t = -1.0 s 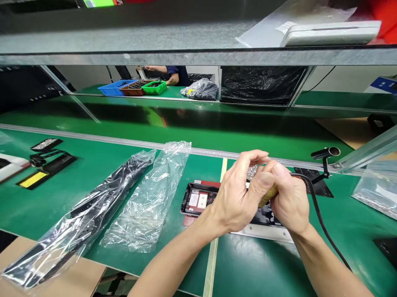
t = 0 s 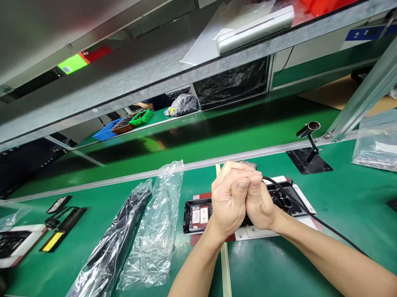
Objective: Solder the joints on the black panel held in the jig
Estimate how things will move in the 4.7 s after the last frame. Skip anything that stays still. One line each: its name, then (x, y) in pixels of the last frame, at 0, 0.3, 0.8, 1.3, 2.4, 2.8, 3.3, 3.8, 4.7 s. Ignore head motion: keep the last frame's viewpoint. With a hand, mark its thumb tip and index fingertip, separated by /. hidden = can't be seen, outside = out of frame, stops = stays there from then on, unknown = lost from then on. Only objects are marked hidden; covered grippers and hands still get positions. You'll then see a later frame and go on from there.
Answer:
soldering iron with yellow wrapped handle: (249, 203) (246, 206) (245, 208) (240, 211) (243, 209) stops
left hand: (248, 181)/(267, 179) (239, 180)/(258, 182) (233, 182)/(253, 184) (226, 182)/(247, 184) (230, 182)/(250, 184) (231, 181)/(251, 184) (232, 181)/(251, 184) stops
right hand: (251, 180)/(226, 195) (242, 180)/(222, 194) (239, 182)/(216, 199) (231, 184)/(215, 199) (236, 184)/(211, 196) (238, 185)/(214, 198) (240, 185)/(215, 198) (238, 183)/(224, 201) (241, 182)/(223, 201)

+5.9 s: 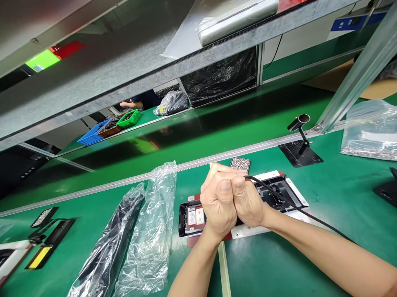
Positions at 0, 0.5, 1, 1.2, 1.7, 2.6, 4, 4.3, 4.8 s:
left hand: (227, 179)/(245, 178) (233, 178)/(250, 183) (237, 177)/(256, 180) stops
right hand: (234, 182)/(219, 200) (237, 180)/(220, 202) (240, 178)/(219, 196) (242, 177)/(223, 196) (241, 180)/(217, 194) (241, 179)/(216, 194) (240, 178)/(221, 198) (242, 180)/(225, 196) (242, 181)/(226, 198)

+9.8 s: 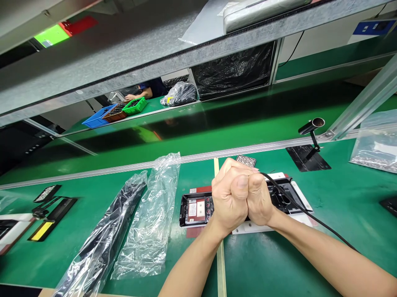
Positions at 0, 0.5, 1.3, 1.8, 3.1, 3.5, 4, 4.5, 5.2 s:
soldering iron with yellow wrapped handle: (249, 204) (249, 204) (249, 204) (249, 204) (260, 186) (262, 187) stops
left hand: (247, 177)/(261, 182) (247, 177)/(263, 181) (247, 176)/(263, 182) (247, 176)/(263, 182) (225, 175)/(228, 170) (231, 181)/(229, 184) stops
right hand: (251, 179)/(235, 198) (252, 179)/(235, 198) (251, 178)/(237, 196) (251, 179)/(238, 196) (296, 159)/(260, 190) (293, 163)/(267, 185) (299, 161)/(270, 184) stops

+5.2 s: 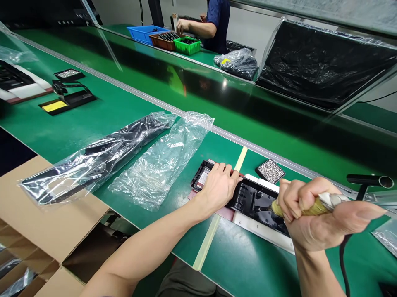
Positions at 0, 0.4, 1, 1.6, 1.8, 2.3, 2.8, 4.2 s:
right hand: outside/(306, 209) (383, 205)/(305, 209) (391, 207)/(307, 210) (389, 206)/(306, 211) (390, 208)/(306, 212) (384, 207)/(306, 211) (386, 210)/(306, 212) (396, 212)/(307, 216)

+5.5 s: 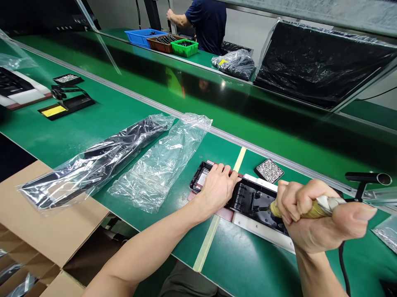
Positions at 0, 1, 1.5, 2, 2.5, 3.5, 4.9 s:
soldering iron with yellow wrapped handle: (301, 209) (304, 210) (302, 211) (312, 194) (304, 192) (284, 182) (279, 188)
left hand: (238, 178)/(233, 179) (235, 178)/(232, 177) (235, 179)/(232, 178) (234, 179)/(232, 177) (234, 180)/(230, 180) (227, 174)/(229, 174) (303, 166)/(308, 173)
right hand: (379, 203)/(305, 215) (347, 194)/(323, 222) (347, 195)/(327, 220) (375, 161)/(340, 191) (347, 163)/(321, 188) (311, 155)/(279, 176) (309, 166)/(268, 176)

